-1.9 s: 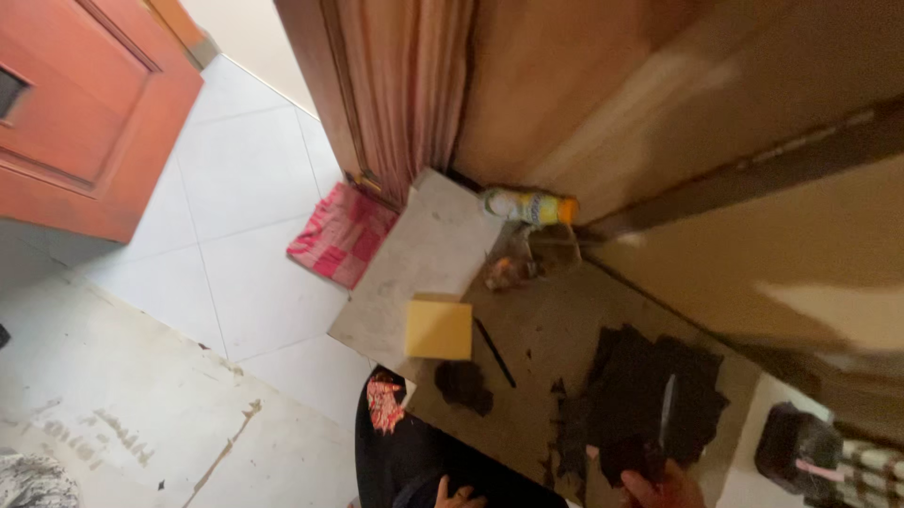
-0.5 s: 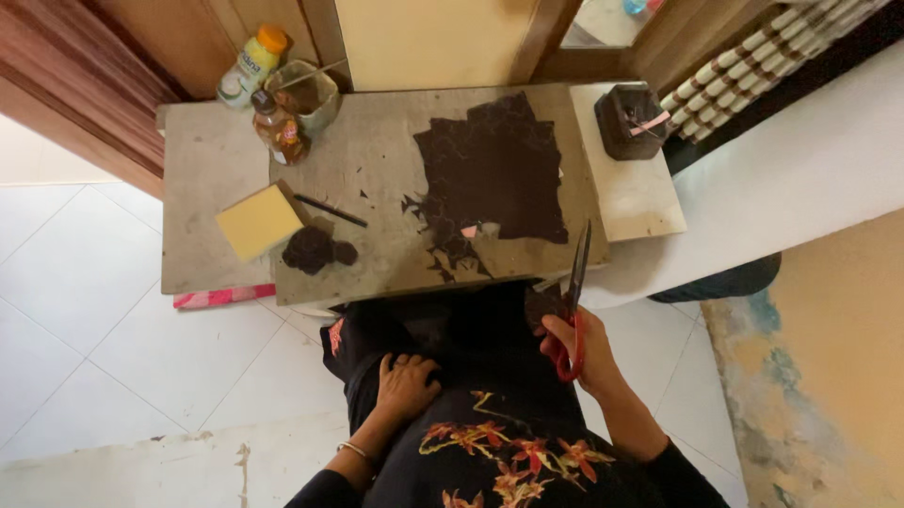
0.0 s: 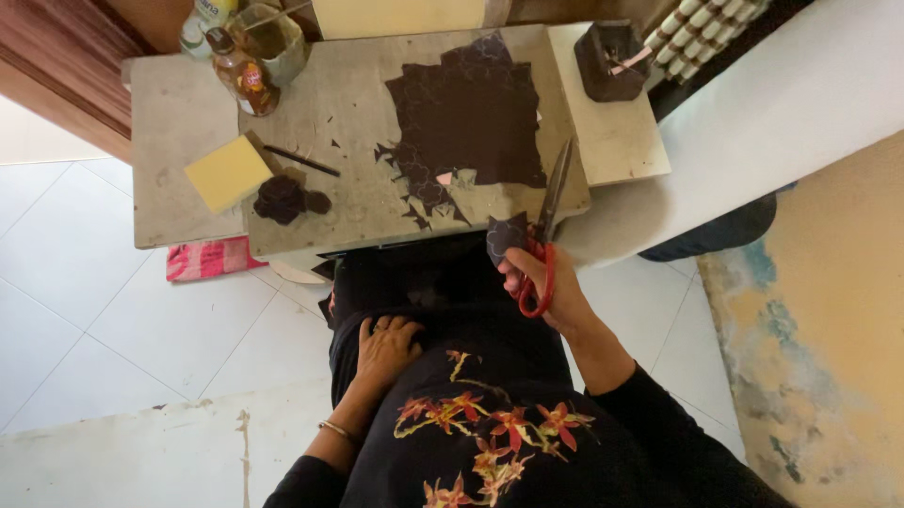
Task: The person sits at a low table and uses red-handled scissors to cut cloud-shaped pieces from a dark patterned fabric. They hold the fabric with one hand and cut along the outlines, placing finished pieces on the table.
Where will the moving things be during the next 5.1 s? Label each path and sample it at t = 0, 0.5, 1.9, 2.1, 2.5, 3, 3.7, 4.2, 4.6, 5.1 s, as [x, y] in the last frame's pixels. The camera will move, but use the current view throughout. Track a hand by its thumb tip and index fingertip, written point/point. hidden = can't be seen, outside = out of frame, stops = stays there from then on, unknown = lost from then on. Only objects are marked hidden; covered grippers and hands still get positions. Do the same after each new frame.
red-handled scissors: [544, 237] [523, 243] [480, 289] [481, 288] [488, 293] [501, 299] [514, 300] [491, 293] [487, 295] [491, 288]
small dark fabric piece with one cloud outline: [507, 237] [478, 256] [438, 260] [439, 259] [438, 259] [445, 260] [463, 262] [462, 255] [445, 257] [433, 258]
left hand: [418, 345]/[420, 328] [446, 293]/[451, 273] [446, 265]/[436, 259] [448, 264]/[438, 258] [449, 266]/[440, 257] [457, 270]/[442, 256] [477, 269]/[461, 254] [466, 263]/[458, 252] [451, 257]/[449, 261] [445, 259]/[443, 258]
right hand: [513, 250]/[508, 263] [487, 271]/[484, 264] [473, 341]/[479, 325] [476, 338]/[487, 329] [488, 335]/[501, 332] [510, 341]/[517, 333] [516, 341]/[530, 342] [499, 328]/[497, 339] [485, 332]/[493, 326] [488, 330]/[514, 316]

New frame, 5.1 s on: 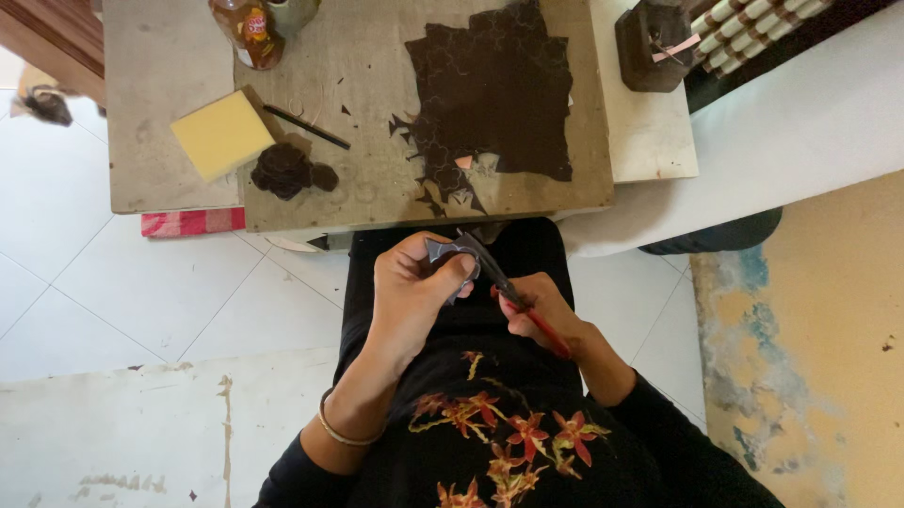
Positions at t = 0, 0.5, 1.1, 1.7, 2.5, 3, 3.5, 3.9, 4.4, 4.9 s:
red-handled scissors: [506, 286] [505, 283] [506, 283] [505, 284] [508, 269] [498, 273] [499, 285] [495, 233] [493, 193] [519, 261]
small dark fabric piece with one cloud outline: [455, 257] [453, 245] [450, 243] [451, 242] [458, 232] [448, 234] [452, 243] [455, 176] [451, 156] [469, 220]
left hand: [468, 259]/[466, 258] [471, 247]/[466, 251] [469, 253]/[464, 257] [469, 252]/[463, 257] [473, 240]/[470, 242] [354, 244]/[351, 215] [461, 245]/[452, 234] [463, 180]/[457, 173] [460, 138]/[456, 129] [479, 234]/[460, 173]
right hand: [501, 332]/[526, 316] [503, 328]/[516, 313] [501, 329]/[521, 315] [510, 332]/[520, 322] [514, 314]/[509, 308] [496, 312]/[506, 310] [502, 327]/[509, 330] [505, 248]/[514, 290] [496, 197]/[493, 230] [512, 307]/[505, 283]

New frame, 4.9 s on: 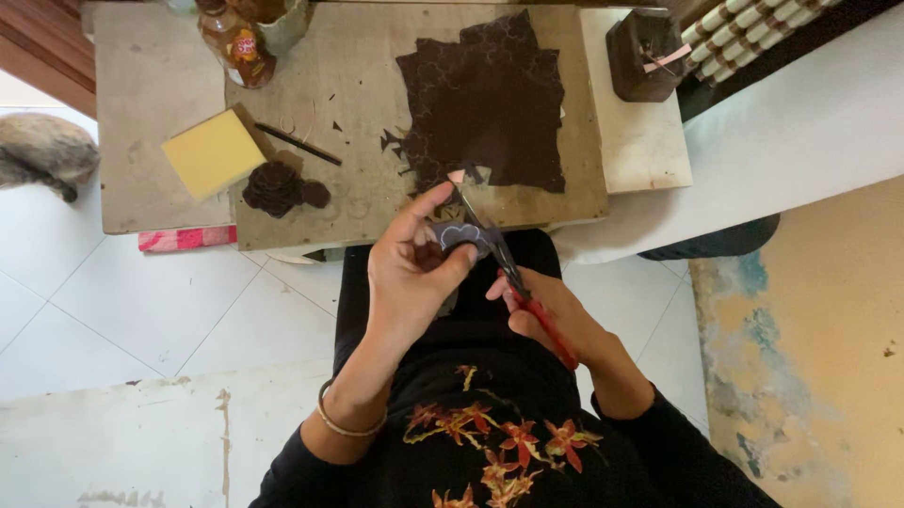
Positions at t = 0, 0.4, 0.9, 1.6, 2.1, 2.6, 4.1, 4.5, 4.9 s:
red-handled scissors: [513, 275] [519, 289] [518, 296] [518, 277] [513, 292] [510, 295] [521, 302] stops
small dark fabric piece with one cloud outline: [460, 237] [472, 261] [470, 268] [472, 256] [457, 259] [465, 266] [460, 278] [457, 272] [448, 267]
left hand: [470, 251]/[451, 190] [488, 278]/[458, 196] [487, 287]/[459, 202] [477, 264]/[453, 236] [467, 265]/[455, 230] [475, 275]/[439, 212] [470, 292]/[439, 207] [474, 279]/[433, 203] [466, 276]/[424, 187]
right hand: [506, 323]/[499, 297] [519, 352]/[505, 318] [541, 359]/[526, 337] [525, 318]/[502, 309] [515, 349]/[497, 316] [513, 354]/[496, 325] [550, 360]/[542, 339] [535, 357]/[532, 336] [539, 351]/[531, 328]

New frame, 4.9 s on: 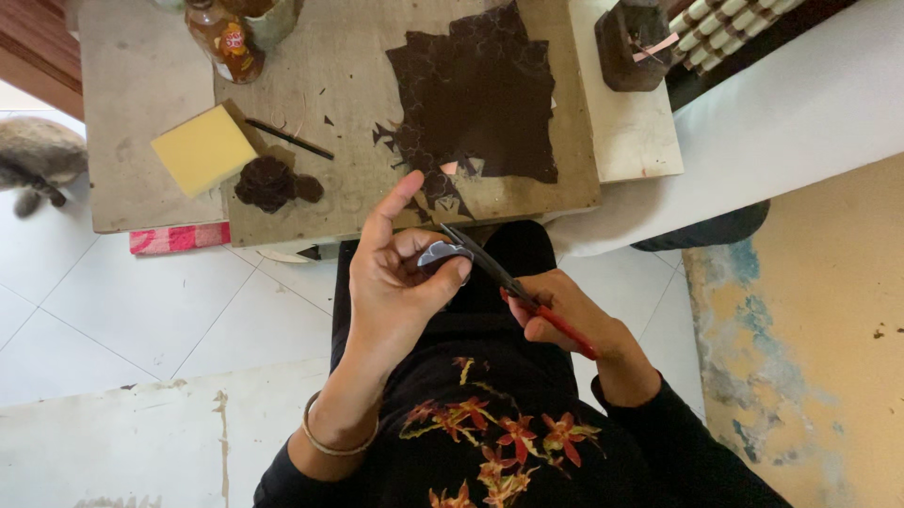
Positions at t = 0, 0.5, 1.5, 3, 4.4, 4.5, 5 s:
red-handled scissors: [514, 286] [509, 269] [499, 259] [506, 255] [515, 247] [507, 234] [527, 104]
small dark fabric piece with one cloud outline: [444, 255] [438, 235] [429, 216] [361, 194] [292, 158] stops
dark fabric strip with three cloud outlines: [427, 164] [427, 164] [427, 164] [427, 164] [398, 137] [392, 129] [426, 137]
left hand: [461, 263]/[417, 176] [453, 246]/[409, 158] [444, 229]/[416, 159] [370, 201]/[365, 181] [407, 169]/[365, 107] [407, 156]/[326, 104] [440, 151]/[440, 132]
right hand: [535, 336]/[527, 317] [514, 308]/[531, 305] [497, 296]/[512, 288] [515, 270]/[512, 299] [506, 253]/[501, 280] [493, 239]/[489, 253] [473, 140]/[497, 132]

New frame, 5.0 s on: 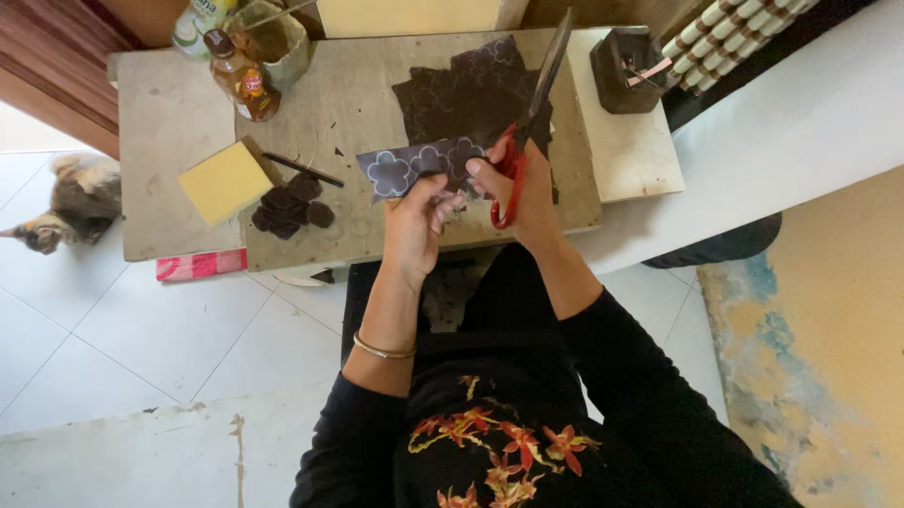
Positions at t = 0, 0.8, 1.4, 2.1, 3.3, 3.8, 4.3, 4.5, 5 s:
red-handled scissors: [523, 130] [522, 214] [511, 225] [518, 216] [479, 242] [478, 241] [484, 238] [482, 235] [547, 215]
dark fabric strip with three cloud outlines: [421, 165] [378, 189] [405, 189] [406, 189] [397, 214] [395, 216] [390, 209] [393, 207] [437, 194]
left hand: [442, 176]/[442, 159] [429, 169]/[418, 141] [472, 193]/[446, 160] [462, 182]/[441, 161] [456, 191]/[435, 182] [449, 193]/[429, 182] [450, 193]/[425, 178] [453, 192]/[429, 178] [487, 234]/[483, 203]
right hand: [473, 165]/[496, 157] [516, 246]/[507, 237] [511, 268]/[512, 259] [518, 242]/[507, 235] [485, 278]/[460, 264] [485, 275]/[462, 275] [478, 265]/[485, 280] [481, 260]/[484, 285] [501, 237]/[502, 215]

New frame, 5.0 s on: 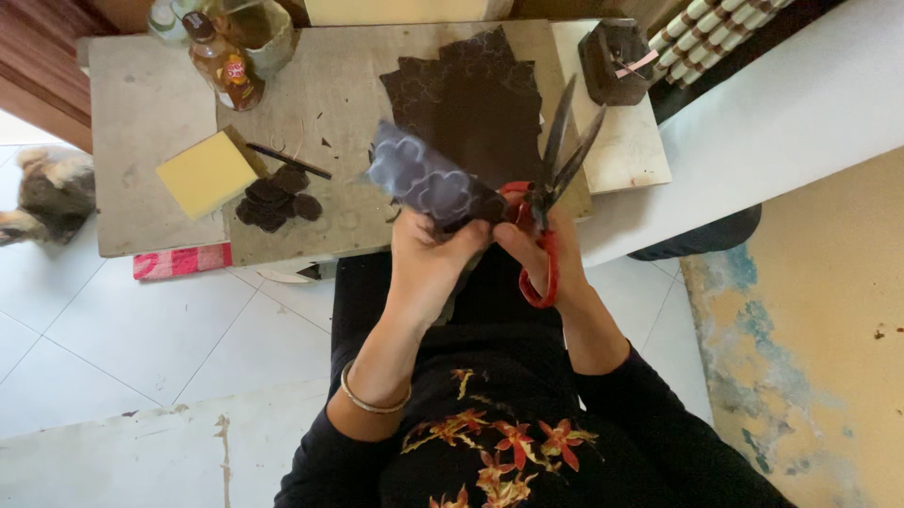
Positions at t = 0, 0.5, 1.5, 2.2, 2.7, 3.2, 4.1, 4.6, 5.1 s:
red-handled scissors: [541, 205] [574, 205] [572, 209] [498, 220] [475, 248] [473, 245] [479, 247] [533, 221] [552, 215]
dark fabric strip with three cloud outlines: [431, 183] [445, 206] [483, 242] [362, 194] [366, 204] [371, 205] [372, 199] [461, 238] [468, 215]
left hand: [481, 224]/[477, 193] [458, 218]/[460, 205] [435, 248]/[423, 194] [395, 200]/[380, 185] [421, 215]/[382, 196] [429, 216]/[386, 189] [429, 216]/[394, 190] [430, 266]/[441, 197] [400, 218]/[401, 177]
right hand: [495, 227]/[496, 206] [522, 222]/[525, 221] [528, 223]/[541, 221] [481, 257]/[475, 238] [465, 294]/[463, 270] [468, 292]/[465, 276] [474, 280]/[490, 290] [494, 251]/[492, 228] [501, 231]/[498, 242]

